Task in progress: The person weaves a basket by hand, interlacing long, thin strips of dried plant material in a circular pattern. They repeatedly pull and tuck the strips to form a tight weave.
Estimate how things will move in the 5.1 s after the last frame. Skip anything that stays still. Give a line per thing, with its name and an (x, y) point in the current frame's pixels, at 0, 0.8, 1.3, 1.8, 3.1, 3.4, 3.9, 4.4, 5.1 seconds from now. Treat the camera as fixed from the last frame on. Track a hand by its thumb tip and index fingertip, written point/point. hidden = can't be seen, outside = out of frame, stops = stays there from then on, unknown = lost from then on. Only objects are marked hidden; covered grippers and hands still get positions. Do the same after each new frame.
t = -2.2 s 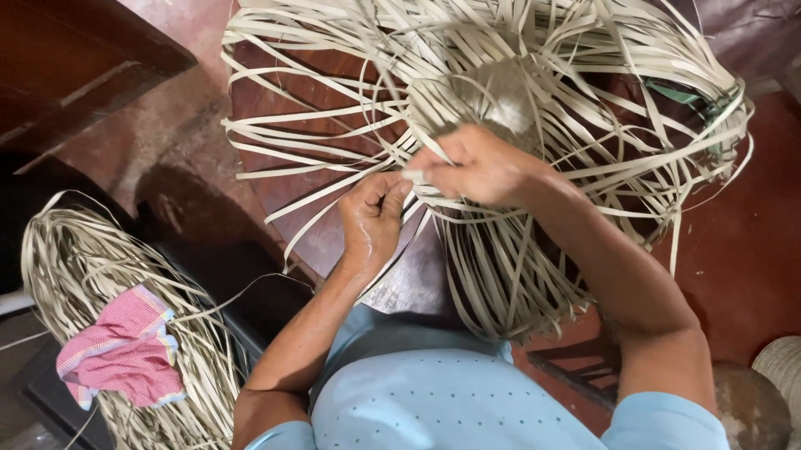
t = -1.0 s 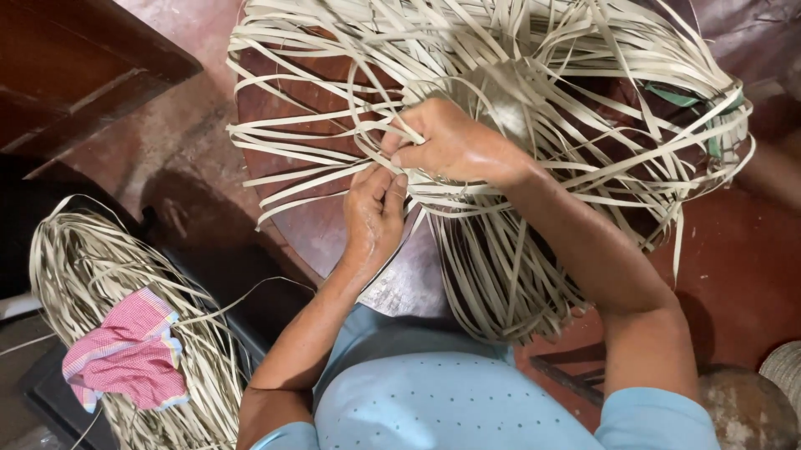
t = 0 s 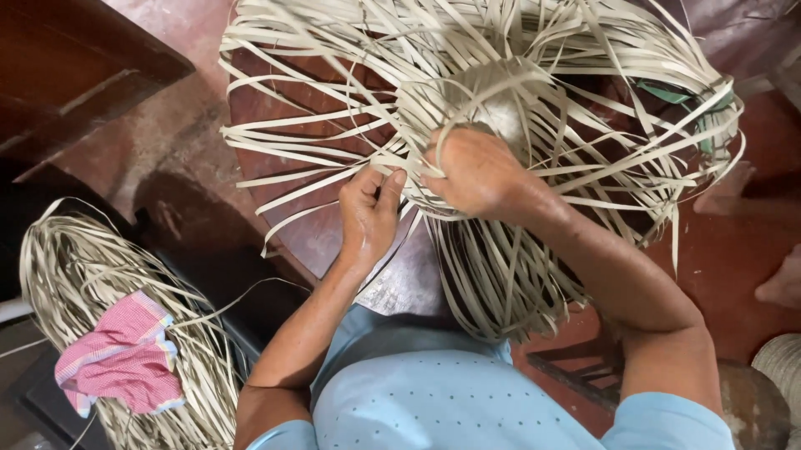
partly woven straw basket: (466, 122) (465, 119) (462, 119) (457, 120) (457, 124) (460, 120) (453, 121) (454, 124) (449, 118)
left hand: (400, 174)/(395, 197) (402, 177)/(394, 193) (399, 174)/(400, 177) (386, 170)/(389, 190) (400, 167)/(403, 175) (404, 174)/(403, 177) (393, 158)/(376, 193) (395, 159)/(393, 179) (301, 131)/(279, 124)
right hand: (427, 188)/(441, 189) (422, 162)/(409, 164) (391, 152)/(378, 136) (410, 173)/(411, 169) (429, 194)/(439, 204) (407, 147)/(420, 174) (431, 118)/(475, 103) (426, 207)/(448, 190) (419, 201)/(440, 207)

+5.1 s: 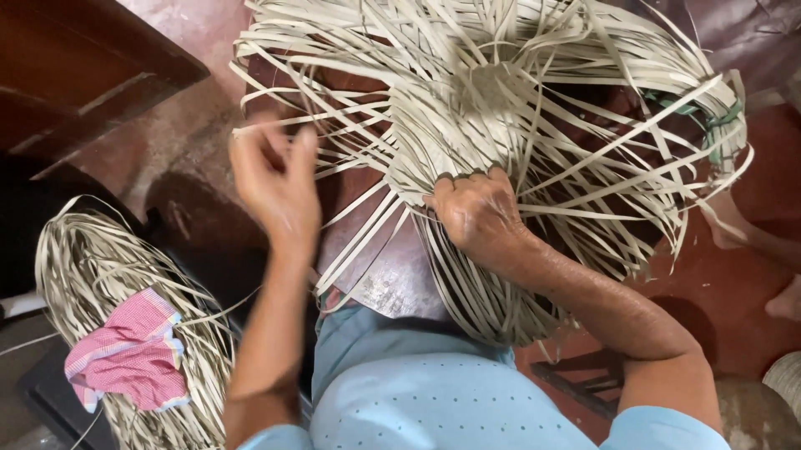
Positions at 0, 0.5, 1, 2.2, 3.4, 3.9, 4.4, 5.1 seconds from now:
left hand: (317, 131)/(295, 124) (400, 157)/(393, 180) (408, 161)/(395, 165) (338, 230)/(358, 223) (387, 187)/(385, 188) (393, 195)/(395, 193) (406, 197)/(406, 188) (402, 186)/(406, 194)
right hand: (429, 203)/(449, 210) (426, 207)/(449, 212) (417, 152)/(391, 150) (412, 167)/(410, 169) (438, 172)/(428, 171) (423, 210)/(425, 210) (420, 203)/(434, 217) (408, 170)/(386, 173)

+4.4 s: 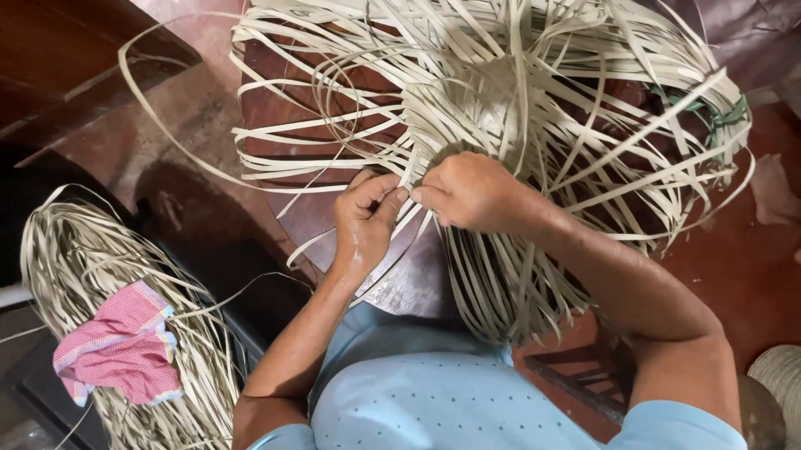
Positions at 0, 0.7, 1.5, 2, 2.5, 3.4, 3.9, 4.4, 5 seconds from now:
left hand: (406, 192)/(407, 182) (402, 180)/(406, 188) (405, 172)/(401, 194) (413, 169)/(406, 191) (412, 168)/(404, 191) stops
right hand: (421, 198)/(435, 212) (410, 164)/(386, 167) (428, 182)/(431, 185) (431, 174)/(424, 170) (436, 184)/(440, 183) (408, 162)/(414, 167) (423, 173)/(424, 171) (438, 185)/(448, 189) (443, 178)/(449, 193)

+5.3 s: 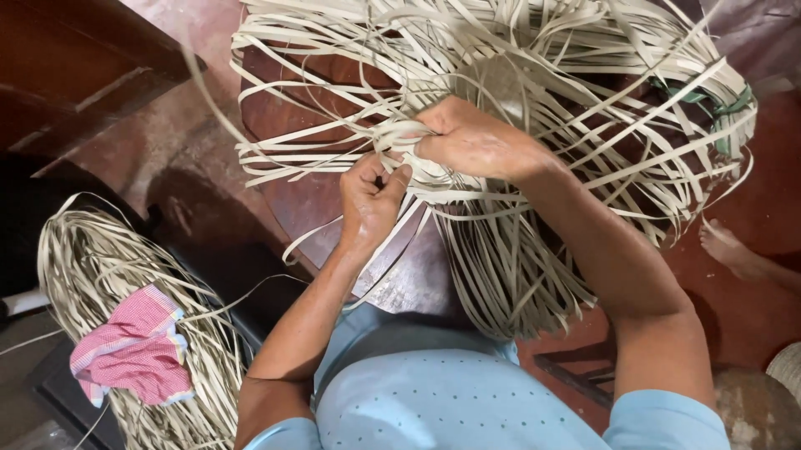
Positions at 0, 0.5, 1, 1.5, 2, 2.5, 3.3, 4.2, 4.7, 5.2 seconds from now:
left hand: (407, 167)/(396, 185) (403, 163)/(384, 189) (398, 155)/(395, 183) (403, 163)/(408, 172) (406, 159)/(409, 162) (406, 160)/(408, 163) (409, 149)/(413, 140) (398, 140)/(399, 151) (311, 78)/(304, 87) (390, 171)/(386, 184)
right hand: (418, 149)/(417, 168) (382, 165)/(384, 159) (413, 174)/(439, 173) (432, 167)/(438, 160) (431, 171)/(444, 167) (424, 156)/(438, 171) (426, 237)/(447, 257) (467, 207)/(478, 211) (463, 194)/(472, 210) (428, 203)/(449, 174)

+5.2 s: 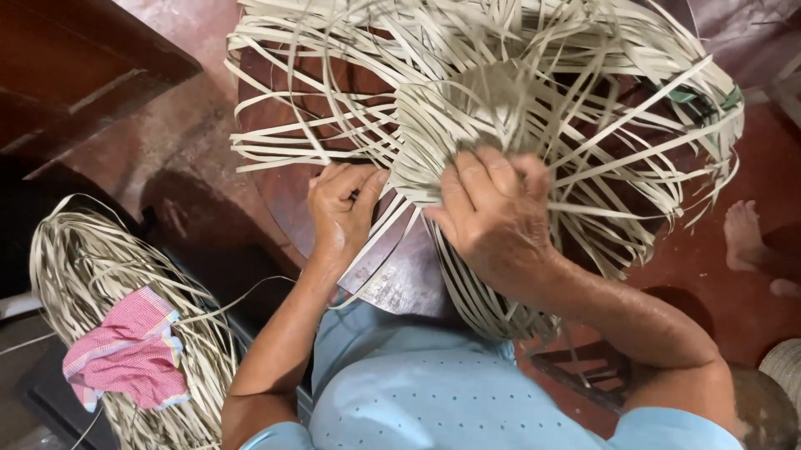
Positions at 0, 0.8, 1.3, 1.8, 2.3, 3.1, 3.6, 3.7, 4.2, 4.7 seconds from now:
left hand: (390, 170)/(386, 183) (354, 215)/(359, 182) (375, 194)/(377, 186) (397, 181)/(394, 198) (401, 181)/(397, 199) (413, 152)/(402, 159) (400, 132)/(392, 142) (387, 126)/(389, 142) (400, 170)/(400, 149) (21, 304)/outside
right hand: (427, 201)/(448, 173) (401, 195)/(373, 189) (411, 179)/(403, 170) (455, 180)/(450, 179) (430, 177)/(426, 168) (427, 158)/(410, 156) (419, 161)/(409, 155) (414, 169)/(406, 164) (415, 165)/(409, 164) (418, 159)/(399, 142)

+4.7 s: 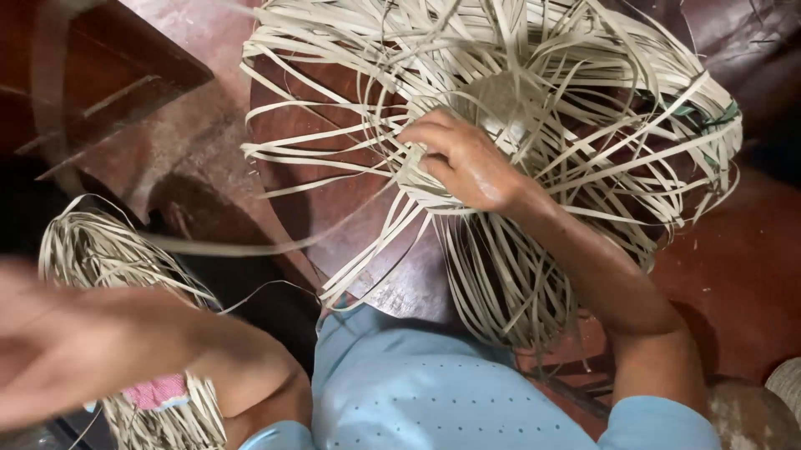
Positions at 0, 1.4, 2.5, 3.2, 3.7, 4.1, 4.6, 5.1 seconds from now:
left hand: (36, 294)/outside (389, 195)/(396, 194) (406, 187)/(411, 188) (405, 184)/(413, 190) (412, 188)/(416, 197) (405, 184)/(410, 189) (408, 185)/(402, 200) (399, 182)/(398, 204)
right hand: (421, 164)/(402, 147) (398, 179)/(395, 183) (416, 197)/(409, 196) (446, 190)/(458, 210) (434, 207)/(440, 204) (436, 201)/(423, 193) (409, 175)/(383, 162) (402, 183)/(406, 173)

